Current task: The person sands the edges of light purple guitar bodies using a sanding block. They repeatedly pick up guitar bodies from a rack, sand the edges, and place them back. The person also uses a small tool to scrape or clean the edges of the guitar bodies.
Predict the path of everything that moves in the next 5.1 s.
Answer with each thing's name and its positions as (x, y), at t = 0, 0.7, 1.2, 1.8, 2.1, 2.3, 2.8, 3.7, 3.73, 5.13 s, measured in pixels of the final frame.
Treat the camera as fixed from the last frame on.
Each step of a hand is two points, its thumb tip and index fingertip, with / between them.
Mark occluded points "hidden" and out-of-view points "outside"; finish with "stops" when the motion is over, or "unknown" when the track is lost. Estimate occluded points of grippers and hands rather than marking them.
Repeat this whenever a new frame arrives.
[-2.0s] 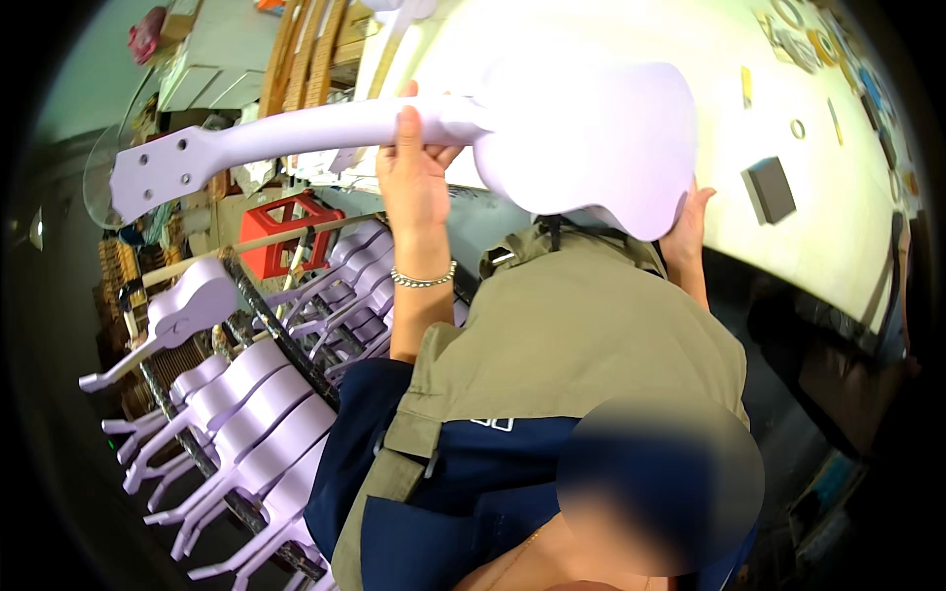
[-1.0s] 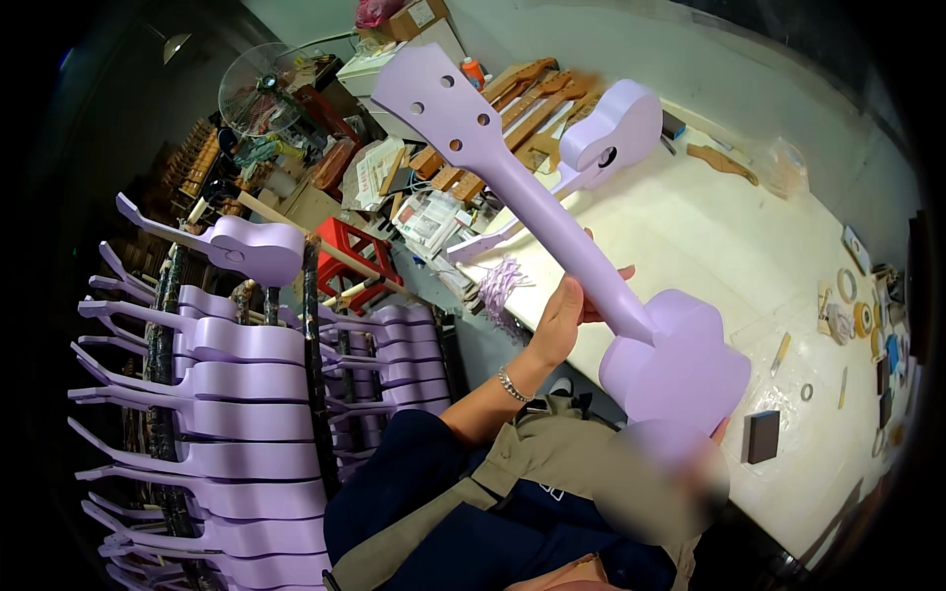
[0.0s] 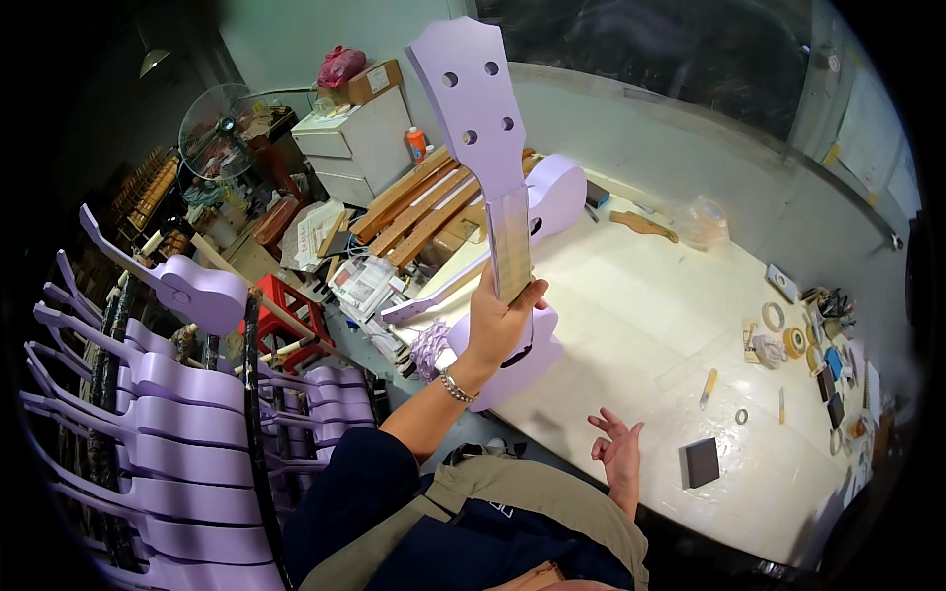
light purple ukulele body with neck: (510, 313) (619, 344) (638, 347) (608, 345) (590, 332) (596, 322) (649, 303) (674, 329) (674, 326) (623, 418)
strip of purple-painted masking tape: hidden hidden hidden (661, 248) (611, 267) (584, 316) (534, 370) (400, 379) (405, 388) hidden
left hand: (547, 282)/(532, 267) (656, 337)/(649, 290) (676, 340)/(678, 298) (678, 247)/(667, 226) (630, 229)/(623, 227) (582, 310)/(571, 319) (432, 370)/(439, 374) (321, 366)/(316, 356) (345, 368)/(341, 358) (620, 368)/(625, 380)
right hand: (644, 419)/(604, 410) (605, 372)/(619, 326) (617, 371)/(633, 331) (592, 312)/(625, 283) (588, 316)/(611, 274) (622, 292)/(619, 256) (665, 264)/(667, 243) (700, 303)/(714, 269) (694, 300)/(719, 265) (689, 372)/(694, 384)

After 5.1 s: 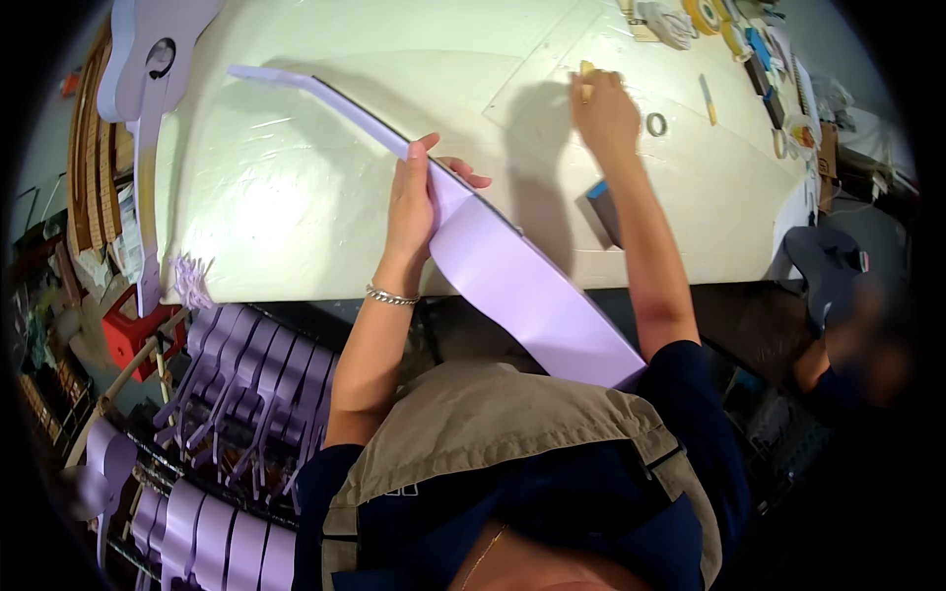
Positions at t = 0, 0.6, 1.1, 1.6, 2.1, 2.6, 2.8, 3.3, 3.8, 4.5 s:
light purple ukulele body with neck: (466, 211) (464, 212) (464, 204) (463, 211) (462, 207) (453, 204) (442, 197) (430, 192) stops
scraper blade with wide yellow handle: (587, 77) (590, 99) (574, 123) (538, 90) (513, 81) (428, 57) (347, 58) (316, 72) stops
left hand: (413, 144)/(440, 140) (444, 155)/(438, 140) (437, 148)/(443, 141) (437, 149)/(442, 142) (393, 113)/(406, 110) (384, 90)/(390, 99) stops
right hand: (546, 84)/(562, 93) (617, 94)/(603, 77) (579, 131)/(580, 120) (508, 96)/(551, 70) (492, 88)/(498, 72) (429, 62)/(427, 72) (373, 66)/(372, 66) (356, 64)/(348, 63) (368, 60)/(352, 61) (364, 61)/(352, 61)

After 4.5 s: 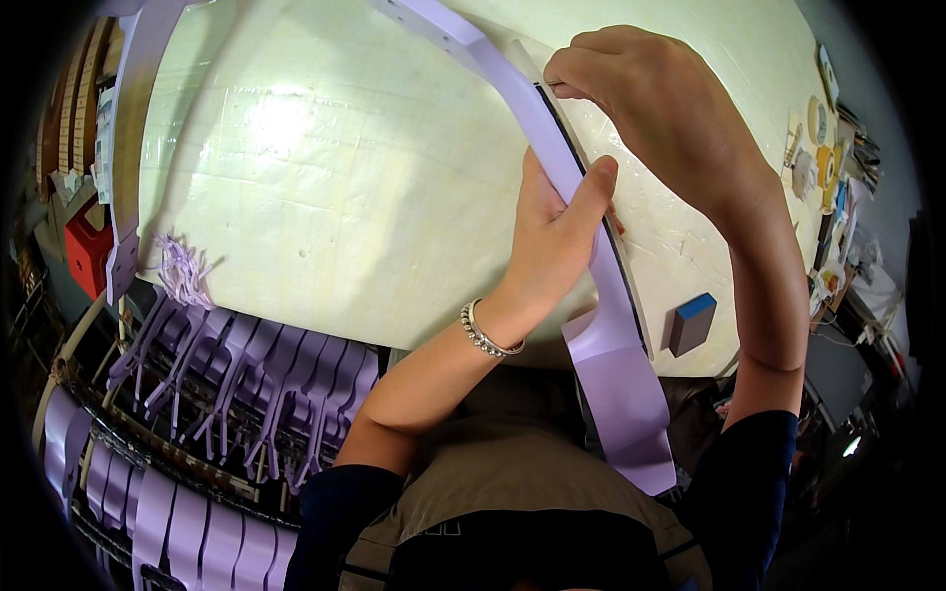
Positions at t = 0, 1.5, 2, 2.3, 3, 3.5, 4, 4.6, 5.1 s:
scraper blade with wide yellow handle: (559, 86) (571, 123) (565, 103) (593, 150) (639, 321) stops
left hand: (606, 154)/(590, 168) (606, 154)/(588, 165) (602, 153)/(587, 167) (605, 156)/(591, 168) (586, 141)/(579, 166) (585, 134)/(573, 159) (584, 134)/(572, 159) (580, 131)/(567, 159) (579, 130)/(564, 154)
right hand: (597, 90)/(578, 75) (621, 120)/(603, 105) (613, 111)/(597, 96) (637, 135)/(615, 123) (664, 331)/(659, 320) (664, 331)/(662, 322) stops

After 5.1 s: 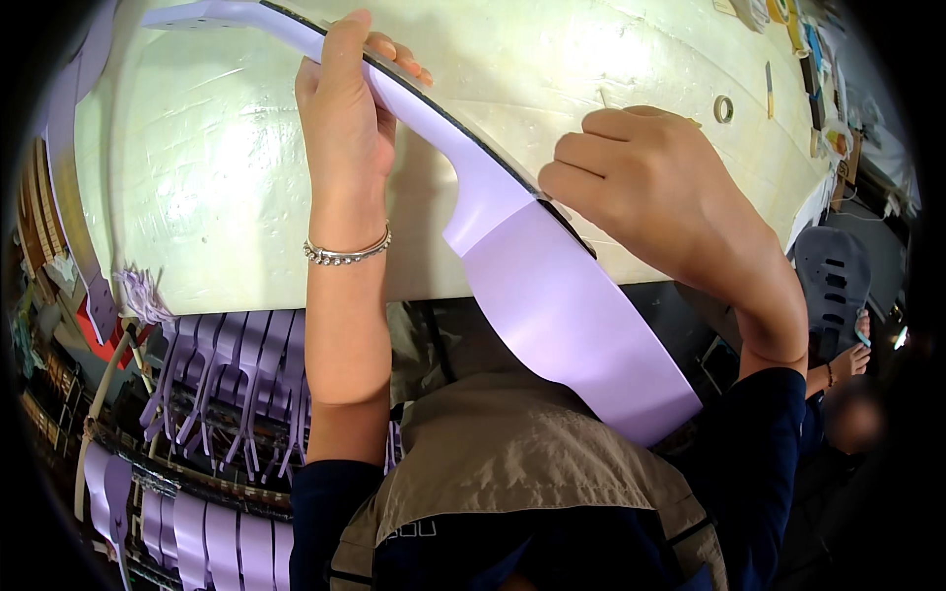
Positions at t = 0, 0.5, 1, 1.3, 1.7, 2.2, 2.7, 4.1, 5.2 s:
scraper blade with wide yellow handle: (547, 198) (550, 198) (621, 179) (617, 196) (589, 163) (528, 85) (478, 115) (475, 118) (608, 146)
left hand: (359, 14)/(362, 44) (366, 14)/(371, 45) (358, 6)/(374, 33) (356, 5)/(373, 24) (359, 24)/(396, 62) (362, 20)/(393, 59) (365, 23)/(396, 55) (373, 22)/(402, 60) (376, 25)/(404, 60)
right hand: (602, 197)/(589, 183) (599, 198)/(588, 183) (584, 211)/(572, 173) (569, 214)/(558, 193) (552, 177)/(547, 174) (514, 106)/(522, 93) (519, 107)/(497, 103) (534, 107)/(519, 102) (568, 195)/(556, 157)

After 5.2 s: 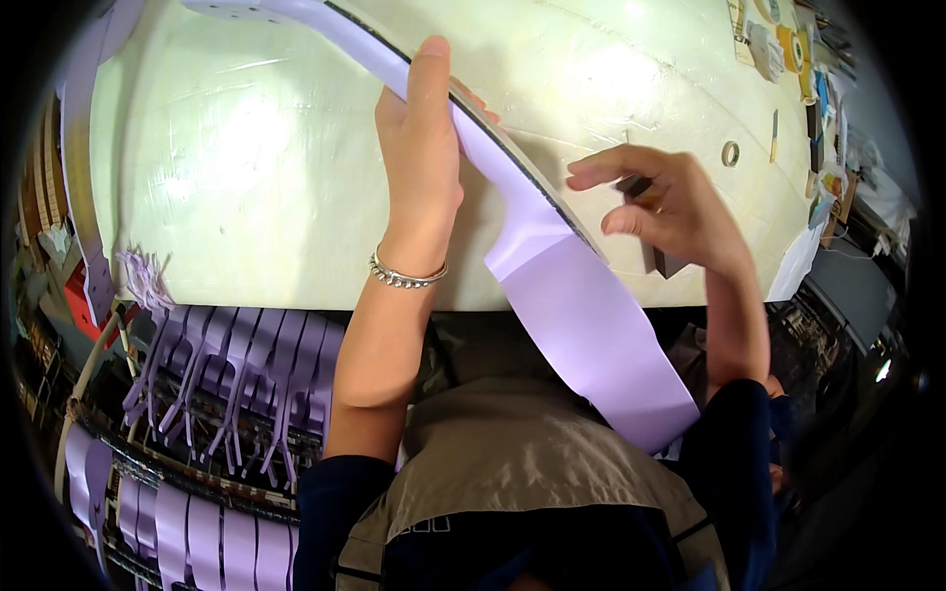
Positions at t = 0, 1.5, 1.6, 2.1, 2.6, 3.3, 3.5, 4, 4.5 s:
scraper blade with wide yellow handle: (634, 188) (653, 114) stops
dark sanding block with blue end: (662, 254) (619, 224) (618, 223) (609, 216) (568, 164) (435, 44) (452, 59) (528, 122) (552, 148)
left hand: (438, 42)/(455, 81) (446, 132)/(474, 111) (446, 133)/(477, 111) (446, 134)/(487, 110) (447, 137)/(485, 110) (459, 148)/(505, 140) (468, 148)/(507, 128) (458, 144)/(495, 118) (459, 140)/(497, 118)
right hand: (595, 228)/(583, 191) (611, 217)/(603, 146) (609, 218)/(603, 147) (593, 206)/(592, 140) (552, 155)/(555, 99) outside outside (499, 73)/(501, 50) (502, 93)/(509, 62)

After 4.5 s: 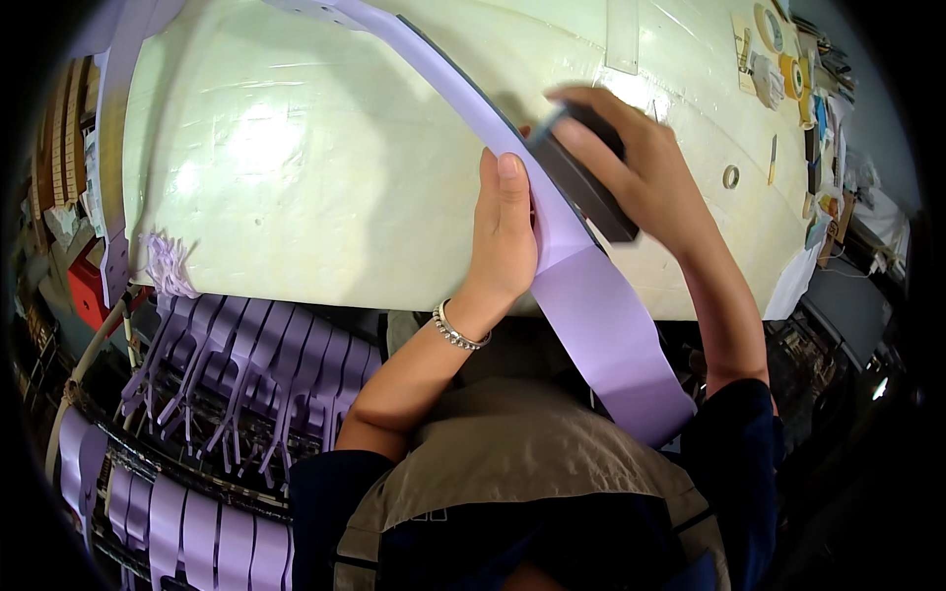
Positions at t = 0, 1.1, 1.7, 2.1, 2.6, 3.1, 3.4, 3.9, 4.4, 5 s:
light purple ukulele body with neck: (565, 244) (536, 70) (541, 73) (547, 79) (561, 91) (563, 91) (566, 93) (561, 90) (530, 92) (524, 102)
scraper blade with wide yellow handle: (667, 145) (667, 145) (667, 145) (667, 145) (667, 145) (667, 145) (667, 145) (667, 145) (657, 117) (626, 81)
dark sanding block with blue end: (584, 170) (690, 283) (662, 281) (660, 261) (647, 135) (648, 139) (664, 256) (660, 296) (685, 241) (685, 241)
left hand: (503, 156)/(531, 139) (590, 129)/(612, 140) (704, 14)/outside (712, 14)/outside (723, 7)/outside (732, 1)/outside (742, 3)/outside (767, 25)/outside (558, 213)/(540, 184) (620, 258)/(596, 200)
right hand: (550, 119)/(551, 91) (699, 254)/(699, 224) (641, 275)/(657, 236) (639, 252)/(655, 212) (636, 95)/(639, 61) (640, 103)/(642, 79) (649, 242)/(653, 202) (648, 286)/(654, 252) (645, 121)/(656, 109) (635, 93)/(630, 81)

